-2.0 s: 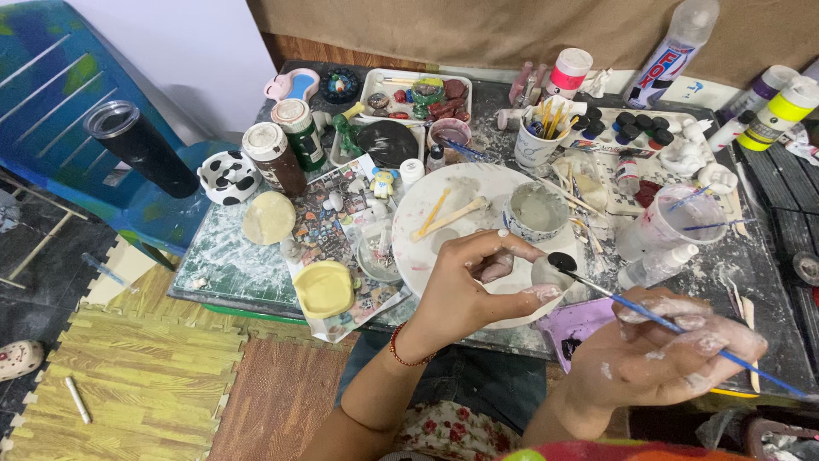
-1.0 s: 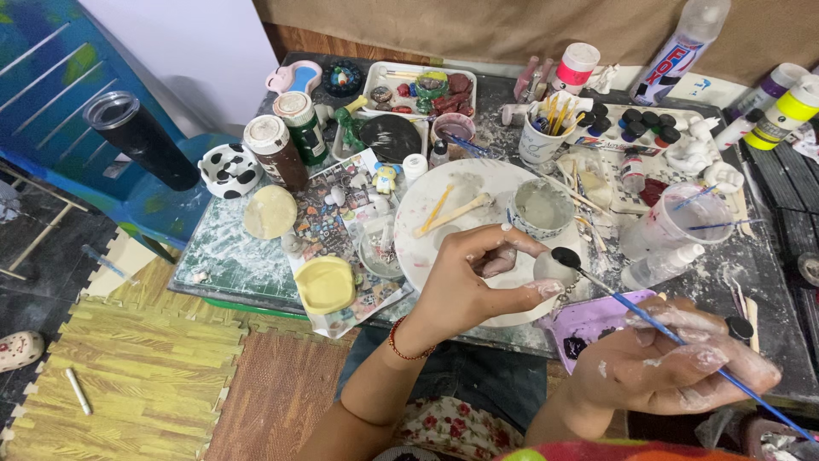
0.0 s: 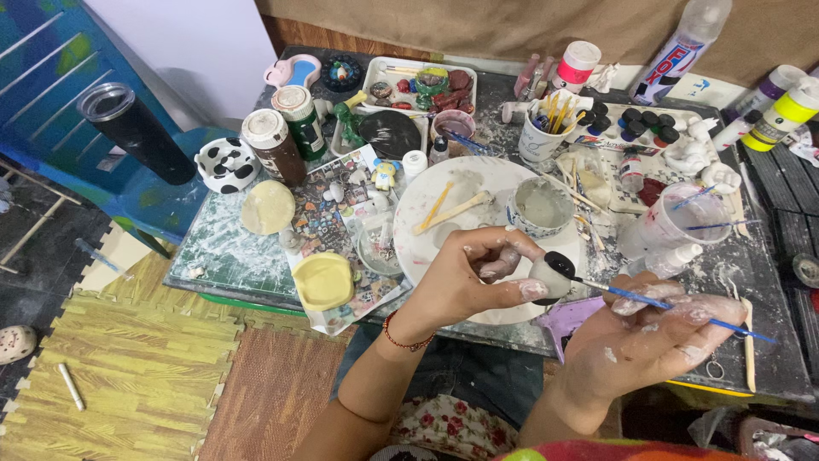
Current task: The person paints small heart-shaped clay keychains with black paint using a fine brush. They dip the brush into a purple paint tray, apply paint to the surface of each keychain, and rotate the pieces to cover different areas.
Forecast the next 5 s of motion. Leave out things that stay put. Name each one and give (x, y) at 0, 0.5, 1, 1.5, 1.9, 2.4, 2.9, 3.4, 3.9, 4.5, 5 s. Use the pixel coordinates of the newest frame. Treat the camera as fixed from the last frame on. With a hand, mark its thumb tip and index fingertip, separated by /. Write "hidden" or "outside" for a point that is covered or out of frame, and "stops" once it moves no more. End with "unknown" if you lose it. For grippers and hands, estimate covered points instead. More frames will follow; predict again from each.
gray clay heart keychain with black paint: (552, 274) (548, 269) (548, 267) (547, 266) (543, 263) (543, 260) (545, 260) (586, 274) (599, 323) (595, 354) (563, 385)
fine blue paintbrush: (671, 307) (665, 308) (666, 315) (681, 325) (680, 353) (685, 351) (676, 360) (760, 380) (659, 381) (650, 387) (673, 403)
left hand: (536, 295)/(538, 263) (532, 282)/(534, 259) (529, 273)/(534, 256) (528, 271)/(535, 253) (528, 276)/(530, 255) (527, 275)/(531, 249) (531, 278)/(531, 253) (573, 292)/(571, 272) (602, 339)/(584, 315) (593, 373)/(583, 348) (557, 398)/(555, 386)
right hand: (703, 309)/(674, 308) (697, 315)/(673, 308) (695, 319)/(681, 312) (705, 338)/(696, 325) (697, 354)/(698, 351) (705, 351)/(702, 346) (699, 354)/(696, 354) (793, 388)/(786, 384) (661, 374)/(654, 372) (639, 370)/(629, 364) (692, 405)/(680, 399)

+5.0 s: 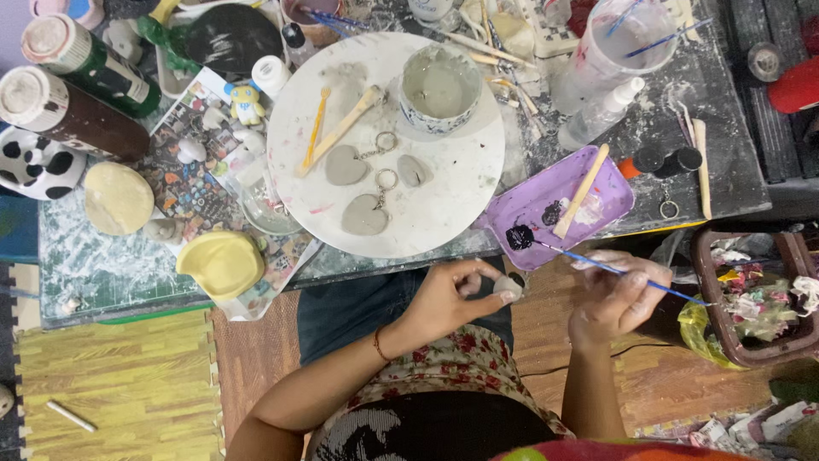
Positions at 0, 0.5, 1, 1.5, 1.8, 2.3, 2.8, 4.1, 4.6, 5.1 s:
fine blue paintbrush: (621, 273) (592, 328) (587, 327) (584, 330) (584, 330) (583, 327) (585, 327) (613, 321) (596, 329) (586, 324)
left hand: (505, 303)/(502, 289) (499, 299)/(487, 283) (499, 299)/(485, 281) (498, 299)/(485, 282) (497, 299)/(485, 282) (498, 298)/(485, 282) (497, 295)/(485, 281) (487, 287)/(500, 277) (491, 290)/(493, 280) (492, 292)/(488, 282)
right hand: (640, 271)/(628, 265) (610, 329)/(603, 315) (604, 322)/(600, 308) (598, 327)/(589, 314) (596, 324)/(593, 313) (597, 324)/(591, 310) (598, 324)/(591, 310) (639, 324)/(628, 309) (610, 333)/(595, 317) (598, 328)/(595, 314)

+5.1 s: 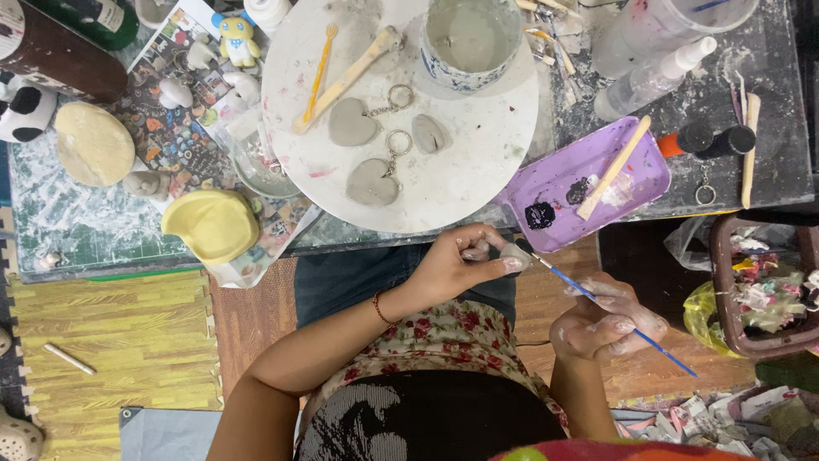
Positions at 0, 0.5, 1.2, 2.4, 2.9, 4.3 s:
fine blue paintbrush: (610, 311) (612, 313) (625, 314) (616, 323) (624, 323) (617, 275)
left hand: (509, 269)/(505, 257) (508, 266)/(506, 258) (507, 265)/(510, 256) (507, 265)/(511, 256) (511, 265)/(515, 261) (503, 249)/(503, 246)
right hand: (625, 317)/(621, 301) (629, 317)/(618, 303) (650, 322)/(634, 306) (630, 309)/(606, 305) (650, 328)/(644, 313) (619, 268)/(612, 258)

